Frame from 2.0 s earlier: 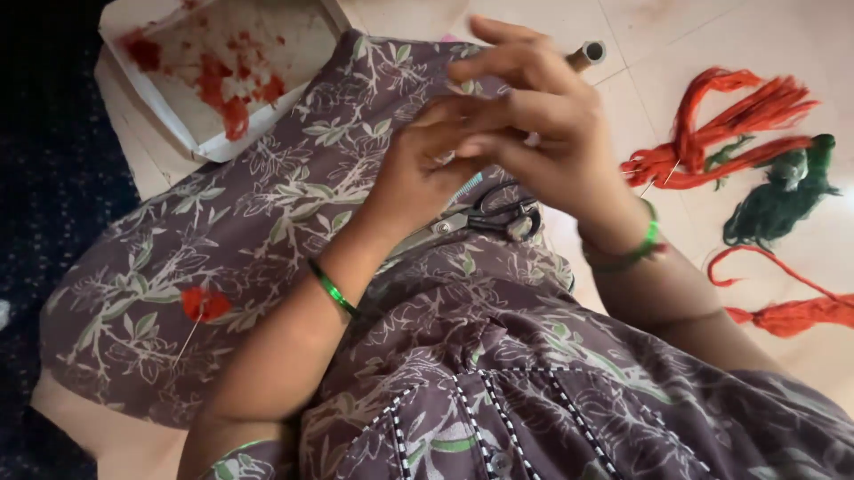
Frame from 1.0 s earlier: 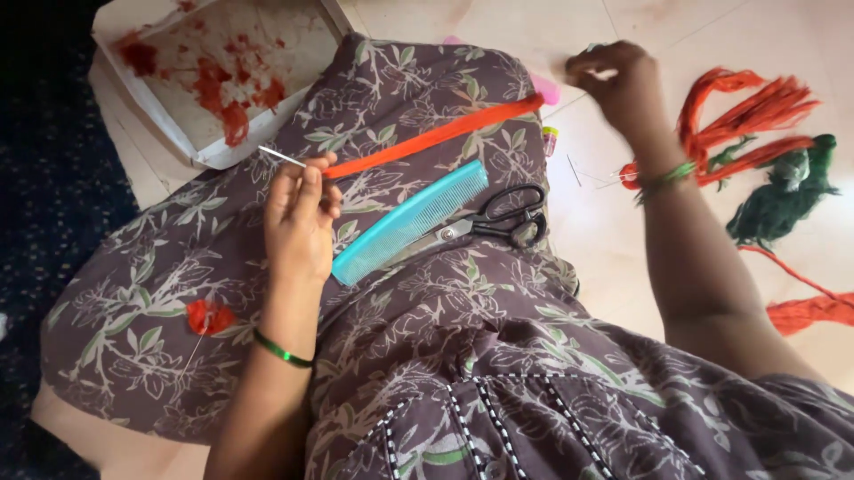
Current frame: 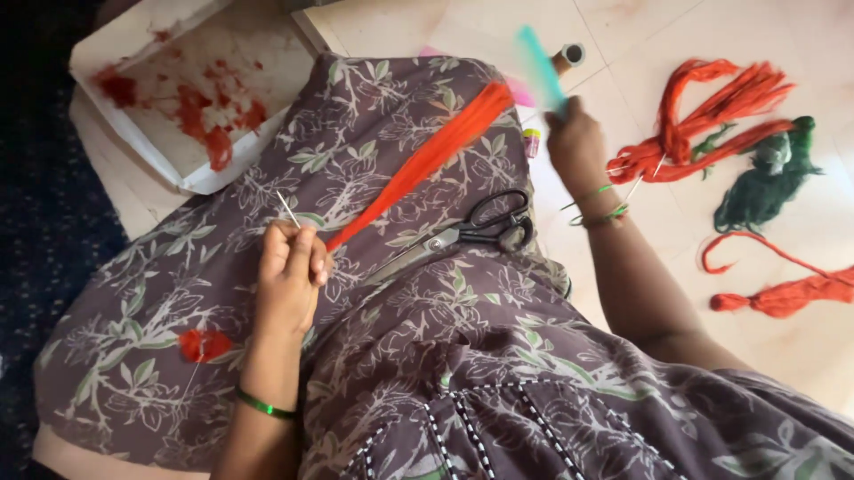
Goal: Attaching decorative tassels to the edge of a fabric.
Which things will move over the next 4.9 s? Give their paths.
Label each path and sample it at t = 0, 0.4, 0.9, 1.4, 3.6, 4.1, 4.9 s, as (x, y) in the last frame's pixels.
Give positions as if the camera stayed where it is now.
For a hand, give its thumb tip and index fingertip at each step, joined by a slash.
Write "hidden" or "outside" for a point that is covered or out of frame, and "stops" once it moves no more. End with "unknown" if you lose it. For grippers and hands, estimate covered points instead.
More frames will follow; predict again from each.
turquoise comb: (542, 73) (528, 73) (488, 67) (446, 129) (509, 144) (428, 159) (371, 322)
red thread bundle on a needle: (420, 164) (409, 169) (413, 168) (408, 173) (281, 199) hidden hidden
left hand: (309, 229)/(305, 233) (289, 245)/(286, 252) (293, 243)/(290, 248) (286, 244)/(283, 249) (70, 248)/(86, 253) unknown
right hand: (540, 116)/(553, 111) (533, 122)/(542, 110) (506, 129)/(518, 100) (511, 157)/(509, 139) (528, 184)/(524, 195) (489, 209)/(489, 194) (443, 256)/(420, 246)

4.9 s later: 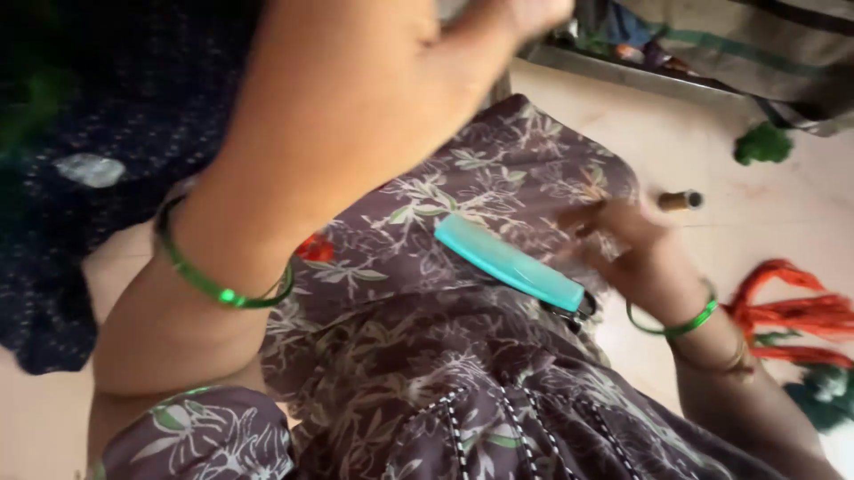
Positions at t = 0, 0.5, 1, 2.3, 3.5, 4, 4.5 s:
red thread bundle on a needle: hidden (699, 2) (853, 141) (571, 118) outside (600, 140) (574, 212)
left hand: (521, 15)/(490, 29) (657, 79)/(624, 86) (583, 57)/(562, 37) (592, 39)/(602, 64) outside/(633, 10) (606, 15)/(617, 23) (550, 44)/(592, 12)

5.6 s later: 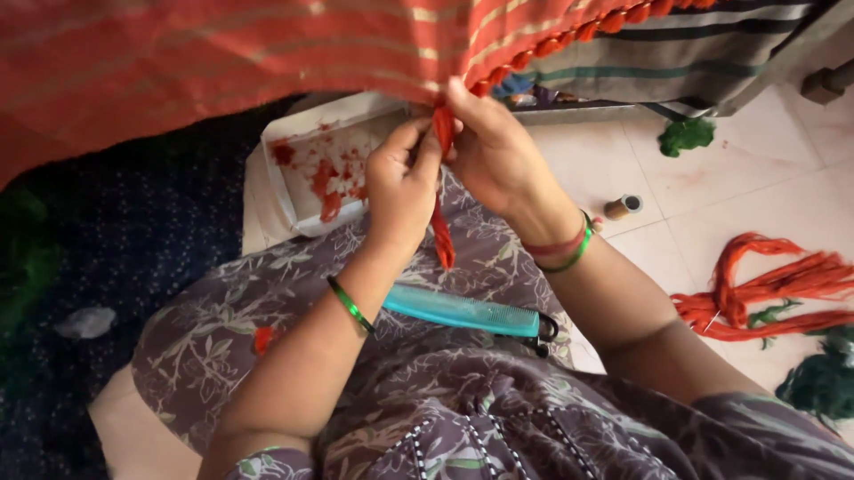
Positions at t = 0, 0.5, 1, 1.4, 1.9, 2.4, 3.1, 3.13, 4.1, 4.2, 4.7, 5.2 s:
turquoise comb: (460, 312) (460, 312) (468, 288) (570, 129) (564, 89) (567, 160) (440, 279) stops
red thread bundle on a needle: (440, 193) (448, 172) (455, 150) (462, 133) (456, 145) (460, 142) (481, 150) (484, 149) (468, 160) (467, 159) (484, 153) (487, 187)
orange striped fabric with tassels: (334, 51) (324, 48) (314, 44) (306, 42) (311, 44) (338, 38) (373, 47) (371, 48) (378, 57) (377, 56) (378, 54) (378, 34)
right hand: (474, 97)/(450, 99) (474, 203)/(476, 188) (498, 286)/(478, 271) (543, 133)/(518, 118) (533, 126)/(513, 110) (537, 188)/(521, 179) (503, 114)/(488, 115) (507, 117)/(492, 120) (514, 178)/(514, 175) (491, 209)/(495, 203) (500, 119)/(487, 118) (523, 154)/(521, 161)

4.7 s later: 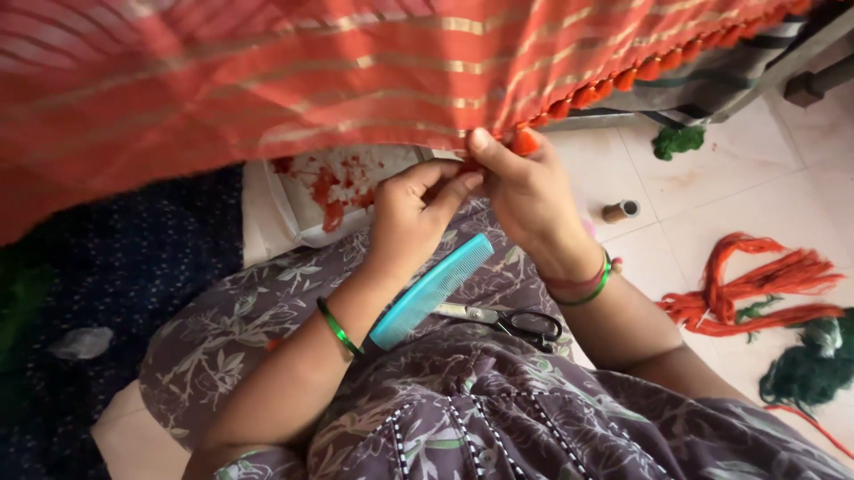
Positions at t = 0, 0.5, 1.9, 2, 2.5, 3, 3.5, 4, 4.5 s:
red thread bundle on a needle: (471, 168) (474, 201) (443, 191) (447, 135) (462, 164) stops
orange striped fabric with tassels: (367, 75) (367, 55) (361, 65) (358, 55) (360, 68) (360, 81) (353, 85) stops
left hand: (473, 175)/(472, 164) (470, 154)/(485, 157) (456, 141)/(463, 143) (455, 142)/(461, 141) (448, 146)/(460, 146) (456, 158)/(470, 152) (452, 147)/(468, 154) (457, 165)/(471, 161) (455, 149)/(472, 152)
right hand: (485, 135)/(473, 134) (509, 168)/(508, 175) (474, 115)/(482, 98) (458, 116)/(472, 103) (614, 225)/(601, 217) (475, 224)/(454, 165) (529, 256)/(526, 254) (463, 230)/(443, 181) (488, 237)/(482, 197)

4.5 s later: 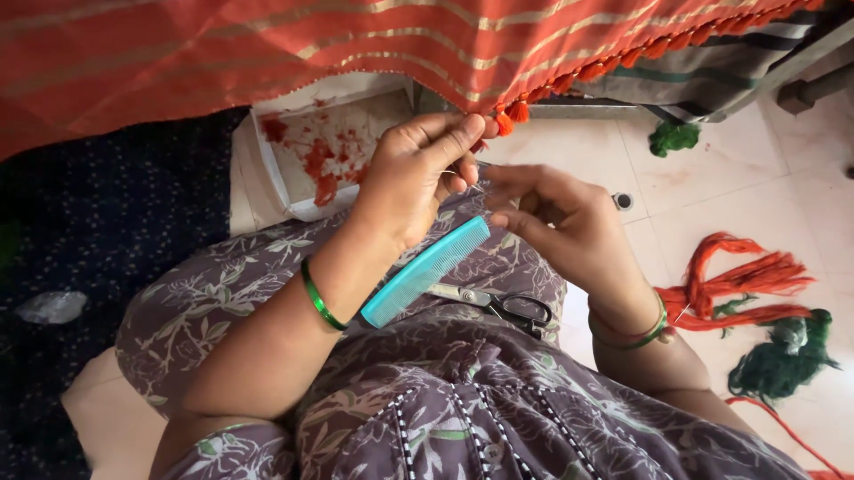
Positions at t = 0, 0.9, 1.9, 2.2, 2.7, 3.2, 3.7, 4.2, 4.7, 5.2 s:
red thread bundle on a needle: (478, 145) (444, 161) (461, 117) (456, 119) (458, 120) (460, 122) (462, 123) (448, 134) (476, 120) (438, 171)
orange striped fabric with tassels: (367, 40) (358, 27) (348, 21) (360, 21) (360, 17) (354, 24) (368, 17) (351, 14) (373, 16) (355, 17)
left hand: (471, 123)/(488, 128) (474, 128)/(475, 138) (454, 127)/(453, 117) (443, 133)/(449, 121) (451, 132)/(449, 119) (454, 139)/(456, 133) (451, 134)/(452, 122) (468, 133)/(463, 121) (471, 129)/(462, 118) (424, 106)/(428, 118)
right hand: (497, 219)/(494, 177) (494, 127)/(485, 126) (457, 87)/(448, 63) (490, 131)/(484, 114) (484, 107)/(461, 102) (470, 114)/(462, 93) (514, 147)/(484, 137) (472, 95)/(461, 81) (490, 117)/(492, 111) (474, 116)/(475, 124)

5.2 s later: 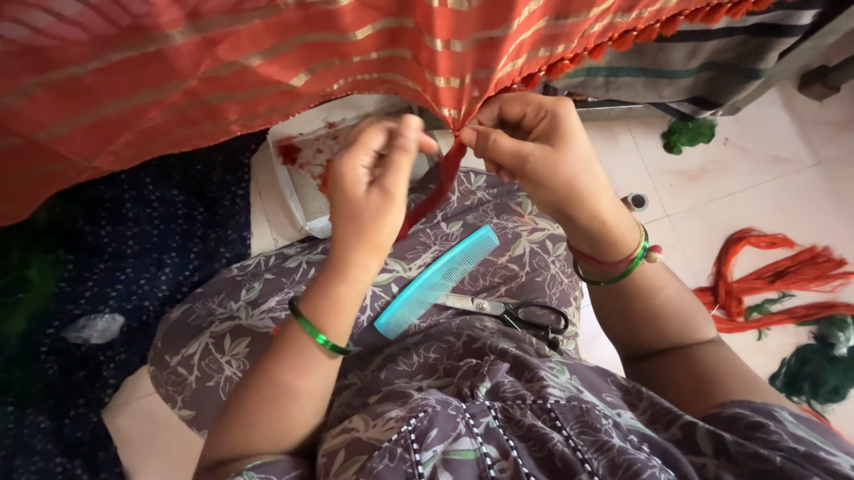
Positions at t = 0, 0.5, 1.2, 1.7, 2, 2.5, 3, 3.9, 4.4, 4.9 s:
red thread bundle on a needle: (438, 191) (437, 187) (448, 141) (457, 140) (455, 141) (452, 143) (461, 143) (456, 156) (453, 163) (459, 147)
left hand: (419, 131)/(423, 141) (427, 150)/(421, 146) (461, 162)/(452, 155) (455, 151)/(452, 147) (445, 145)/(438, 141) (453, 164)/(449, 161) (456, 169)/(456, 162) (470, 132)/(487, 97) (443, 155)/(429, 153) (448, 152)/(442, 154)
right hand: (468, 136)/(470, 143) (467, 139)/(473, 146) (470, 144)/(476, 134) (483, 140)/(468, 111) (472, 145)/(450, 123) (483, 140)/(479, 132) (492, 134)/(491, 122) (487, 157)/(488, 155) (503, 152)/(481, 137) (492, 162)/(484, 148)

